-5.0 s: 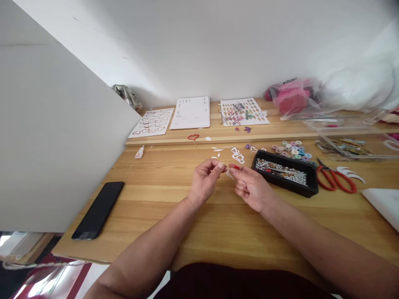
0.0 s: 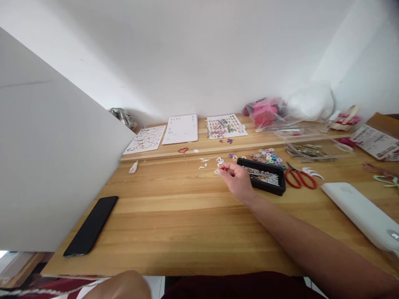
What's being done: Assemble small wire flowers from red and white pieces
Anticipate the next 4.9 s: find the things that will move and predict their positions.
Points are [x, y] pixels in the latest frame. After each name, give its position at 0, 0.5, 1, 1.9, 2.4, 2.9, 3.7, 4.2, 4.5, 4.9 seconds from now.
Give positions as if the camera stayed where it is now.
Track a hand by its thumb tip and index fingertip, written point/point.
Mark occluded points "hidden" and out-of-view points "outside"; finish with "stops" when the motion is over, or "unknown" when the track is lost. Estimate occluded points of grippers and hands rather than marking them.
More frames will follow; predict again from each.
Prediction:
red and white wire flower piece: [224, 168] [217, 177] [214, 179] [214, 181] [214, 182] [214, 183] [213, 180] [207, 172] [205, 172] [207, 177]
right hand: [218, 170]/[219, 172] [211, 179]/[213, 181] [210, 181]/[211, 183] [207, 183]/[210, 184] [207, 183]/[212, 186] [207, 185]/[211, 187] [208, 181]/[209, 183] [210, 178]/[215, 171] [211, 181]/[211, 182] [213, 181]/[211, 180]

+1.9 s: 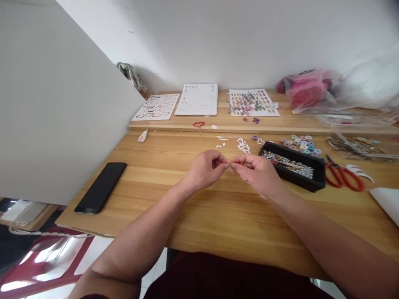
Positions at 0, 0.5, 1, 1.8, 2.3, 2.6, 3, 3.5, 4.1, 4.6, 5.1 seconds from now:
red and white wire flower piece: [237, 163] [237, 165] [236, 166] [237, 162] [231, 152] [230, 151] [230, 157] [237, 179] [240, 171] [229, 156] [237, 176]
left hand: [228, 165]/[226, 166] [226, 167]/[225, 169] [230, 168]/[225, 170] [231, 165]/[226, 167] [227, 155]/[222, 159] [225, 153]/[220, 158] [225, 159]/[221, 163] [229, 178]/[227, 179] [233, 172]/[229, 172] [223, 160]/[221, 162] [231, 177]/[228, 177]
right hand: [229, 164]/[230, 166] [228, 165]/[232, 168] [228, 167]/[232, 169] [231, 162]/[230, 164] [236, 160]/[241, 152] [236, 162]/[234, 164] [239, 163]/[235, 162] [235, 165]/[235, 166] [234, 168]/[236, 167] [234, 170]/[229, 172] [238, 164]/[237, 165]

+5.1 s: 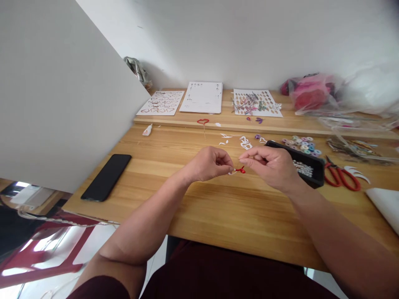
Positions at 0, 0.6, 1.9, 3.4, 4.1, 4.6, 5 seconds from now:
red and white wire flower piece: [241, 170] [245, 175] [237, 150] [237, 150] [242, 154] [242, 153] [239, 156]
left hand: [234, 171]/[231, 171] [236, 175]/[235, 175] [233, 154]/[229, 156] [232, 154]/[227, 156] [238, 156]/[230, 159] [235, 157]/[231, 158] [235, 157]/[229, 160]
right hand: [242, 159]/[241, 160] [241, 162]/[240, 164] [234, 157]/[235, 158] [235, 158]/[239, 144] [234, 156]/[239, 158] [236, 155]/[239, 160] [233, 160]/[236, 160]

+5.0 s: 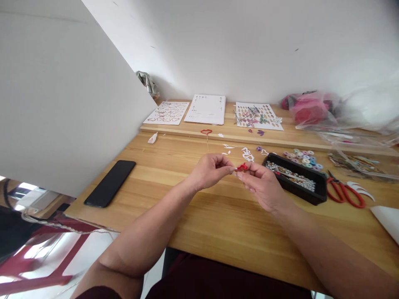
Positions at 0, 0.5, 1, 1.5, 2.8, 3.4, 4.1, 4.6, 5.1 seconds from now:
red and white wire flower piece: [242, 168] [239, 168] [240, 172] [241, 169] [242, 168] [242, 166] [237, 163] [248, 186] [238, 164]
left hand: [237, 169]/[231, 171] [235, 170]/[228, 172] [234, 174]/[228, 175] [236, 172]/[231, 174] [238, 171]/[231, 172] [240, 170]/[232, 171] [233, 166]/[228, 167] [239, 185]/[236, 184] [232, 166]/[228, 168]
right hand: [235, 172]/[239, 172] [232, 174]/[234, 174] [230, 176]/[235, 173] [231, 173]/[239, 172] [232, 173]/[235, 174] [231, 173]/[232, 174] [233, 175]/[235, 181] [245, 170]/[247, 174] [239, 178]/[241, 185]

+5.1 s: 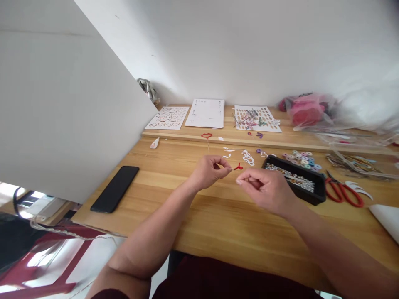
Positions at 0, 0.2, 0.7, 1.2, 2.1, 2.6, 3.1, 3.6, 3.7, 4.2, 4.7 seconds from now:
red and white wire flower piece: [238, 167] [246, 178] [245, 159] [270, 164] [268, 145] [267, 156] [262, 140] [270, 157] [271, 158] [260, 144] [270, 151]
left hand: [233, 169]/[229, 171] [239, 179]/[235, 180] [240, 162]/[234, 164] [263, 164]/[255, 165] [262, 146]/[255, 147] [260, 156]/[253, 159] [257, 142]/[250, 145] [261, 157]/[255, 159] [263, 158]/[258, 159] [254, 146]/[246, 150] [263, 152]/[257, 154]
right hand: [240, 181]/[242, 187] [244, 166]/[245, 170] [244, 177]/[249, 185] [261, 153]/[261, 158] [259, 147]/[260, 152] [264, 142]/[267, 148] [259, 156]/[262, 163] [265, 135]/[267, 140] [261, 137]/[262, 142] [265, 155]/[264, 160] [262, 142]/[264, 147]

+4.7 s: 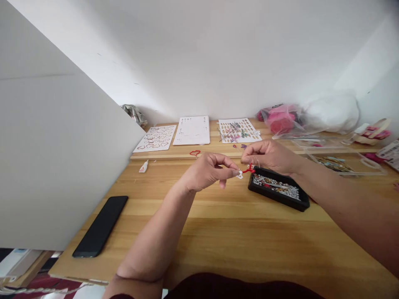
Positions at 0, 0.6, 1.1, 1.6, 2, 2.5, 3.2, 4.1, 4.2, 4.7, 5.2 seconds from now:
red and white wire flower piece: [249, 169] [250, 178] [238, 159] [249, 170] [239, 171] [239, 157] [243, 162] [241, 162] [240, 160] [251, 173] [240, 172]
left hand: [242, 173]/[237, 173] [242, 177]/[238, 179] [235, 162]/[229, 165] [241, 173]/[238, 173] [238, 171]/[233, 172] [235, 161]/[230, 164] [238, 165]/[232, 166] [236, 164]/[231, 166] [234, 164]/[230, 166] [243, 175]/[239, 176] [238, 172]/[235, 174]
right hand: [240, 162]/[244, 165] [242, 165]/[245, 171] [243, 178]/[248, 184] [238, 163]/[241, 166] [243, 171]/[245, 176] [241, 176]/[247, 182] [242, 166]/[246, 171] [240, 174]/[244, 178] [241, 179]/[243, 184] [243, 163]/[247, 167] [247, 171]/[246, 175]

